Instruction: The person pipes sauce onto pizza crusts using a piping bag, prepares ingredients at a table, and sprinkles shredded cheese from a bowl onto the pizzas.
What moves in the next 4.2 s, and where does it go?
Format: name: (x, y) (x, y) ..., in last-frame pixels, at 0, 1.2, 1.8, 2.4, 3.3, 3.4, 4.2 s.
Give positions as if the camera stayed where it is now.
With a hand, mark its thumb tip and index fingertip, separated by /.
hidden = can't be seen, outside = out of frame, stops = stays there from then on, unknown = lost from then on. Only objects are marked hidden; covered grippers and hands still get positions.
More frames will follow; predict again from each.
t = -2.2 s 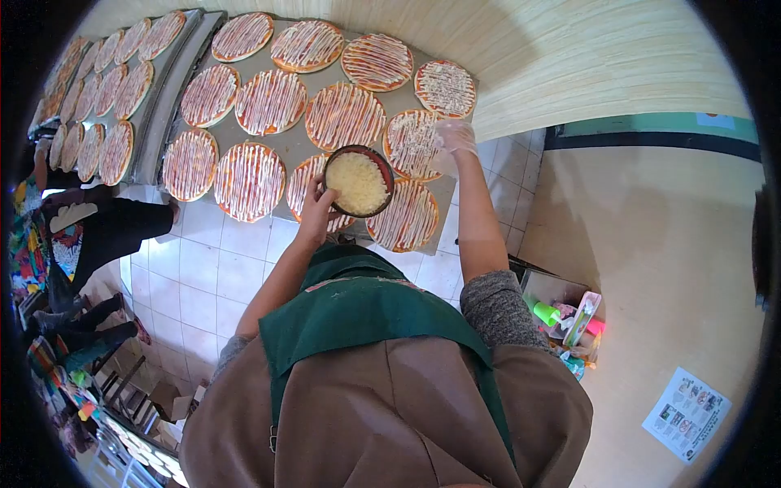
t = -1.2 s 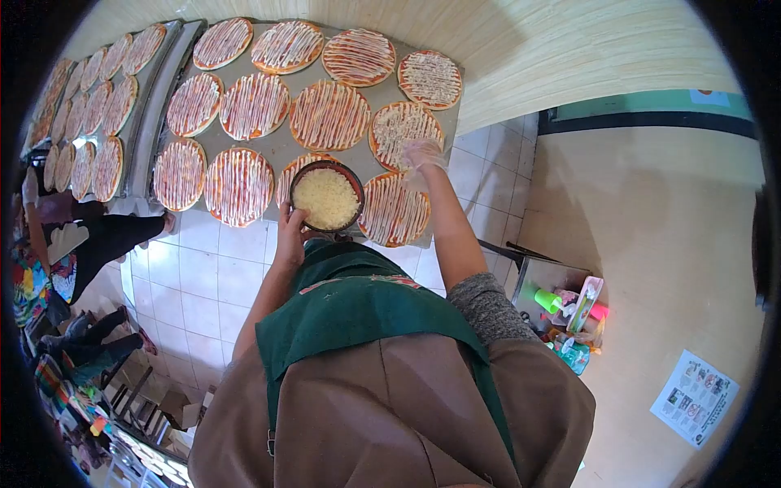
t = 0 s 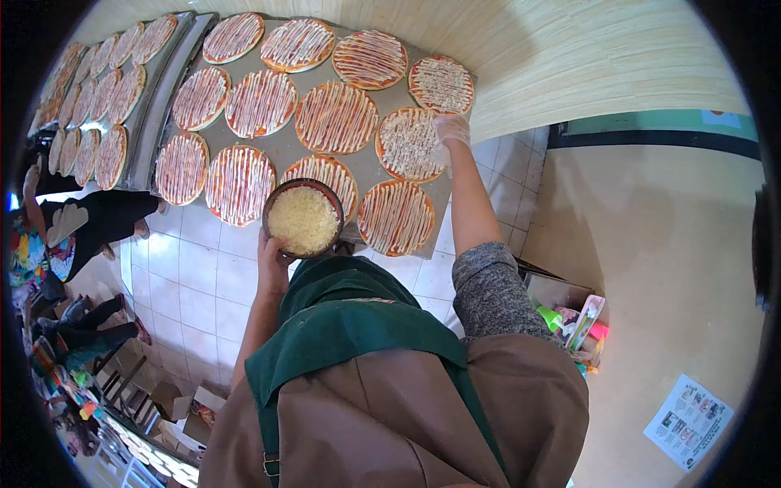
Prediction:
dark bowl of shredded cheese: (303, 218) (269, 156) (264, 145) (273, 142) (354, 99) (356, 101) (335, 114)
left hand: (281, 238)/(280, 218) (242, 171)/(246, 156) (237, 156)/(243, 144) (243, 151)/(252, 142) (330, 101)/(328, 91) (330, 103)/(328, 94) (310, 118)/(309, 108)
right hand: (436, 121)/(441, 124) (443, 77)/(448, 82) (452, 56)/(456, 62) (470, 88)/(472, 93) (397, 77)/(396, 75) (453, 71)/(453, 70) (353, 92)/(352, 90)

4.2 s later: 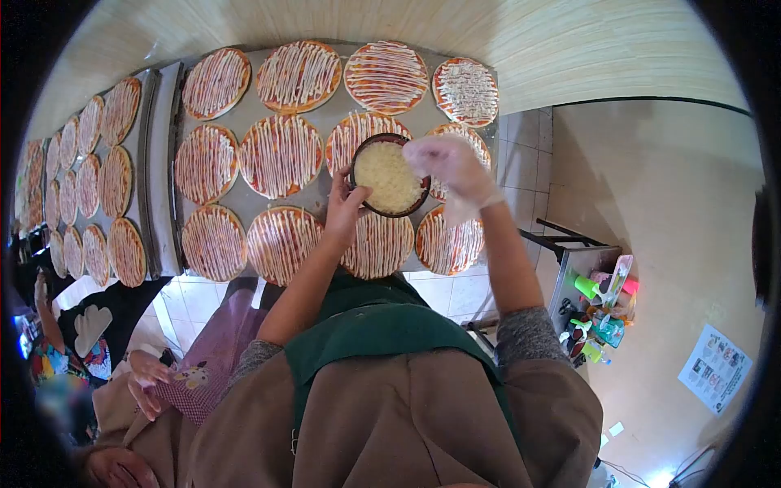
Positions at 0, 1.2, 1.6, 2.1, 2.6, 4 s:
dark bowl of shredded cheese: (390, 174) (398, 317) (387, 337) (390, 338) (382, 341) (395, 322)
left hand: (366, 187)/(355, 168) (384, 337)/(373, 319) (374, 357)/(363, 339) (376, 360)/(369, 342) (367, 364)/(365, 343) (379, 340)/(371, 323)
right hand: (419, 162)/(413, 155) (463, 216)/(463, 214) (430, 230)/(432, 226) (442, 258)/(445, 255) (482, 237)/(483, 237) (451, 258)/(452, 253)

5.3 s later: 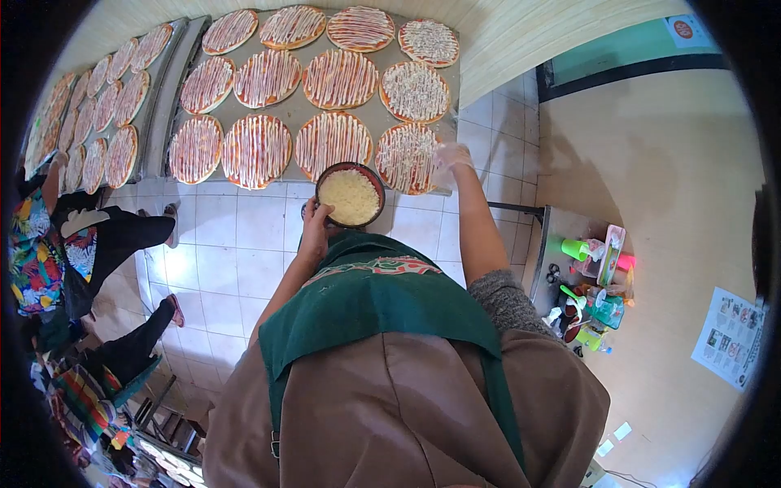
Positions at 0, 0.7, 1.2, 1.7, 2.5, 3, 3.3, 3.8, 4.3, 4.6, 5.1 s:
dark bowl of shredded cheese: (350, 195) (345, 193) (339, 198) (339, 201) (340, 201) (377, 183) (380, 186) (354, 194) (353, 192) (350, 191) (344, 193)
left hand: (329, 207)/(325, 195) (325, 207)/(322, 195) (320, 213)/(318, 201) (320, 215)/(316, 203) (320, 216)/(316, 202) (358, 196)/(352, 183) (362, 194)/(354, 182) (335, 204)/(330, 194) (332, 203)/(330, 193) (330, 204)/(328, 194) (325, 207)/(323, 196)
right hand: (437, 155)/(440, 157) (412, 175)/(415, 175) (398, 176)/(402, 177) (408, 178)/(412, 176) (401, 130)/(402, 133) (369, 187)/(368, 178) (402, 169)/(401, 169) (422, 178)/(426, 179) (415, 166)/(418, 172) (445, 157)/(447, 162) (443, 169)/(446, 173)

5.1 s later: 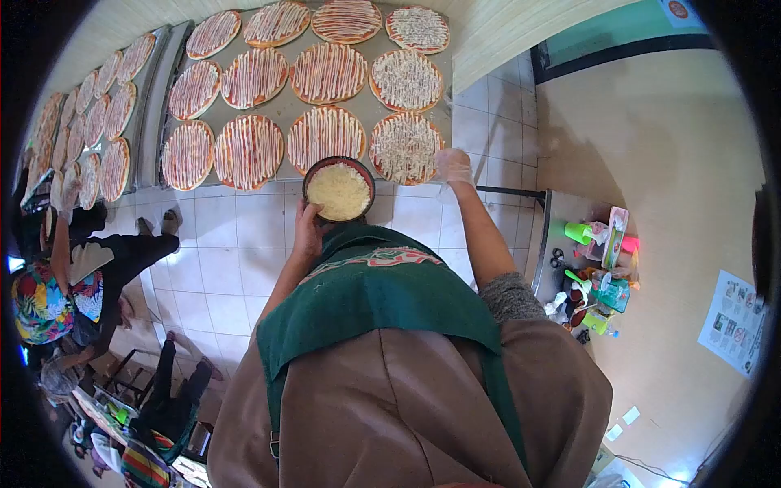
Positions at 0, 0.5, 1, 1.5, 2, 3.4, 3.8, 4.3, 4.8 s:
dark bowl of shredded cheese: (338, 189) (332, 193) (330, 193) (328, 169) (278, 164) (217, 196) (211, 201) (212, 189) (212, 188)
left hand: (319, 206)/(317, 194) (312, 210)/(310, 196) (311, 210)/(307, 198) (308, 187)/(302, 171) (261, 173)/(259, 159) (198, 211)/(203, 198) (192, 216)/(197, 204) (193, 205)/(198, 193) (193, 202)/(200, 190)
right hand: (439, 158)/(443, 161) (438, 134)/(441, 137) (404, 125)/(408, 130) (319, 187)/(307, 167) (344, 126)/(347, 123) (352, 161)/(360, 165) (364, 130)/(370, 132) (348, 130)/(356, 135) (320, 132)/(326, 133)

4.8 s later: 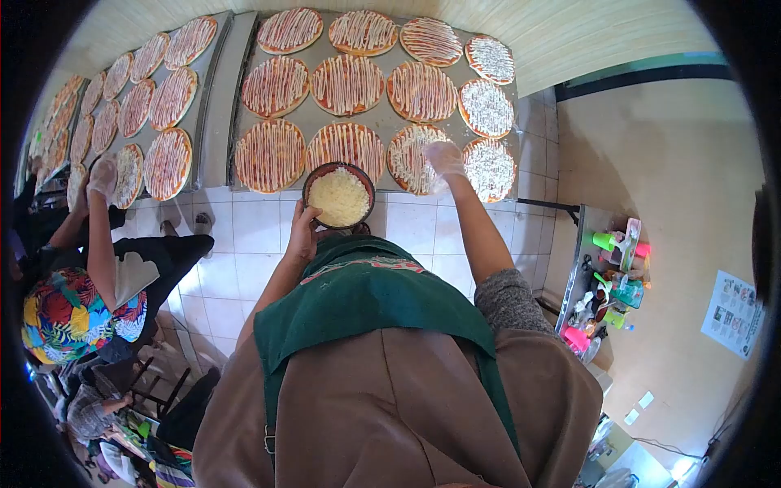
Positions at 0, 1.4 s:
dark bowl of shredded cheese: (338, 195) (356, 193)
left hand: (318, 209)/(317, 196) (337, 205)/(330, 191)

